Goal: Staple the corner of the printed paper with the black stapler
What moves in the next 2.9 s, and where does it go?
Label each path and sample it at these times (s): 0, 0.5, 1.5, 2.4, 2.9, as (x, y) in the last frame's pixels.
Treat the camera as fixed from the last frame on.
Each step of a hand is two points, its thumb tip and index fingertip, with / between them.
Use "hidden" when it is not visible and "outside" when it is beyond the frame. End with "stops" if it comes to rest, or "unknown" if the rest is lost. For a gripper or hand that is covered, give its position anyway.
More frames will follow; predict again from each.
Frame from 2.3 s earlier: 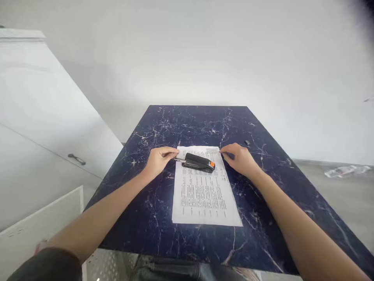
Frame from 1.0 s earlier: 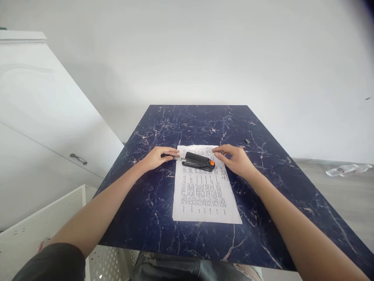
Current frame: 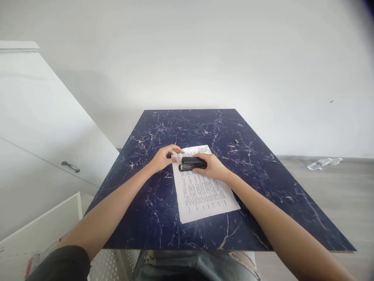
black stapler: (194, 164) (226, 161) (238, 161) stops
printed paper sheets: (202, 183) (233, 181) (242, 181) stops
left hand: (181, 159)/(182, 153) (171, 145)/(172, 148) (172, 146)/(173, 150) (172, 146)/(173, 150) (190, 178)/(189, 184)
right hand: (196, 170)/(193, 162) (231, 166)/(228, 162) (257, 143)/(259, 148) (285, 136)/(277, 142) (243, 165)/(232, 153)

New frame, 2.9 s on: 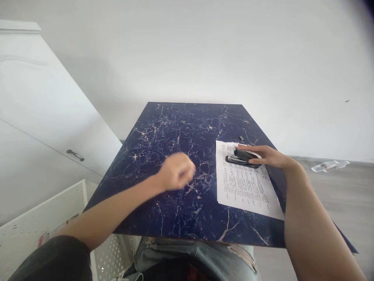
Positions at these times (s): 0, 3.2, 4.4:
black stapler: (244, 158) (168, 163) (230, 154)
printed paper sheets: (245, 179) (167, 184) (192, 186)
right hand: (247, 162)/(237, 149) (166, 170)/(164, 163) (230, 155)/(227, 152)

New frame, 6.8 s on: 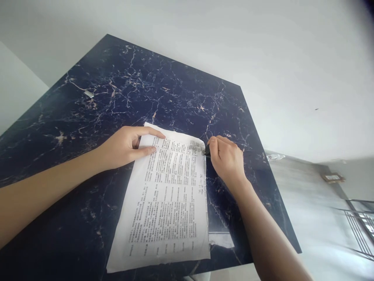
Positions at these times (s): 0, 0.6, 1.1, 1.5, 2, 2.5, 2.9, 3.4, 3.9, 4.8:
black stapler: (209, 150) (207, 150) (205, 150) (210, 148) (222, 145) (225, 145) (200, 136) (184, 150) (183, 150) (181, 148)
printed paper sheets: (165, 195) (166, 195) (166, 195) (168, 196) (171, 194) (180, 188) stops
left hand: (159, 141)/(157, 139) (158, 146)/(157, 139) (157, 149)/(160, 139) (157, 150)/(162, 140) (157, 147)/(163, 134) (160, 155)/(166, 148) (165, 165)/(173, 142) (160, 143)/(167, 133) (157, 125)/(162, 126) (157, 124)/(165, 129)
right hand: (214, 139)/(210, 151) (213, 139)/(210, 153) (208, 141)/(207, 150) (218, 137)/(212, 151) (234, 131)/(235, 147) (232, 153)/(231, 145) (208, 149)/(211, 131) (198, 156)/(194, 139) (205, 161)/(192, 150) (186, 163)/(187, 155)

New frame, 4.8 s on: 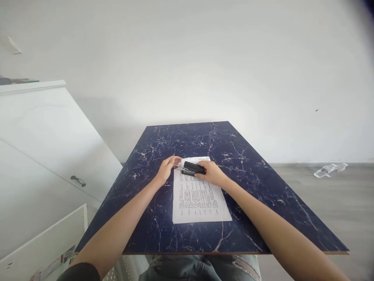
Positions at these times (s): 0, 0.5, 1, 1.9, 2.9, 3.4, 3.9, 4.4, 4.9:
left hand: (175, 156)/(180, 159) (175, 158)/(180, 158) (178, 161)/(178, 159) (189, 175)/(183, 168) (151, 160)/(154, 159) (167, 159)/(166, 157) (175, 165)/(176, 160) (176, 168)/(177, 163) (177, 168)/(177, 166)
right hand: (196, 175)/(196, 171) (198, 169)/(188, 168) (200, 168)/(190, 166) (190, 178)/(186, 172) (233, 155)/(234, 151) (235, 155)/(234, 152) (233, 155)/(232, 151) (233, 155)/(235, 148) (236, 154)/(239, 148)

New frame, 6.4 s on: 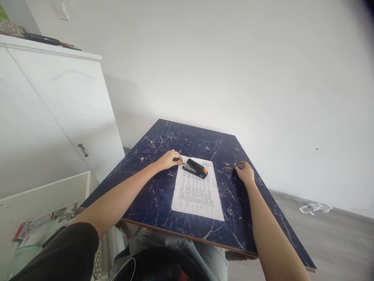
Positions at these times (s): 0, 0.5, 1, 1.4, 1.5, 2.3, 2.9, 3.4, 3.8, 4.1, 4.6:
black stapler: (196, 168) (196, 168) (196, 168) (195, 168) (195, 168) (197, 168) (234, 181) (233, 181) (233, 181) (233, 181) (204, 176)
printed paper sheets: (197, 188) (197, 188) (197, 188) (197, 188) (197, 188) (197, 187) (234, 201) (234, 202) (234, 202) (234, 202) (206, 197)
left hand: (185, 163)/(183, 163) (184, 164)/(183, 164) (181, 164)/(182, 161) (178, 163)/(179, 162) (181, 164)/(181, 163) (183, 159)/(184, 158) (184, 162)/(184, 162) (183, 163)/(184, 163) (184, 163)/(185, 163) (160, 145)/(159, 145) (140, 145)/(136, 150)
right hand: (236, 167)/(239, 163) (237, 167)/(238, 163) (237, 164)/(240, 160) (202, 170)/(201, 161) (198, 172)/(196, 164) (199, 173)/(200, 172) (236, 186)/(235, 183) (250, 174)/(250, 179) (253, 173)/(249, 175) (234, 185)/(230, 178) (204, 180)/(204, 177)

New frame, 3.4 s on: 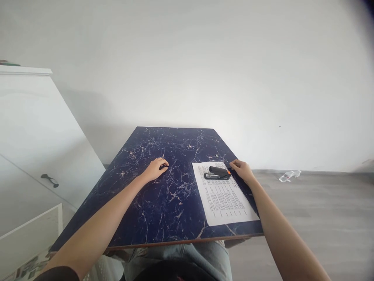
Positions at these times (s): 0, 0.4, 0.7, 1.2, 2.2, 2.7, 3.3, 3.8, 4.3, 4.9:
black stapler: (217, 173) (217, 173) (217, 173) (190, 175) (149, 171) (149, 171) (149, 171) (149, 171) (151, 172) (173, 175)
printed paper sheets: (221, 193) (221, 193) (222, 193) (195, 196) (147, 190) (147, 190) (147, 190) (147, 190) (151, 194) (176, 198)
left hand: (168, 168)/(169, 167) (168, 168)/(169, 168) (140, 156)/(139, 155) (118, 160)/(116, 166) (119, 160)/(116, 165) (119, 160)/(116, 166) (119, 159)/(116, 165) (118, 160)/(116, 166) (118, 160)/(116, 166) (139, 154)/(140, 153)
right hand: (230, 163)/(232, 167) (232, 161)/(229, 164) (218, 178)/(214, 172) (190, 180)/(190, 177) (180, 152)/(180, 151) (210, 156)/(207, 156) (145, 155)/(143, 153) (140, 161)/(145, 162) (152, 177)/(154, 174) (173, 179)/(167, 169)

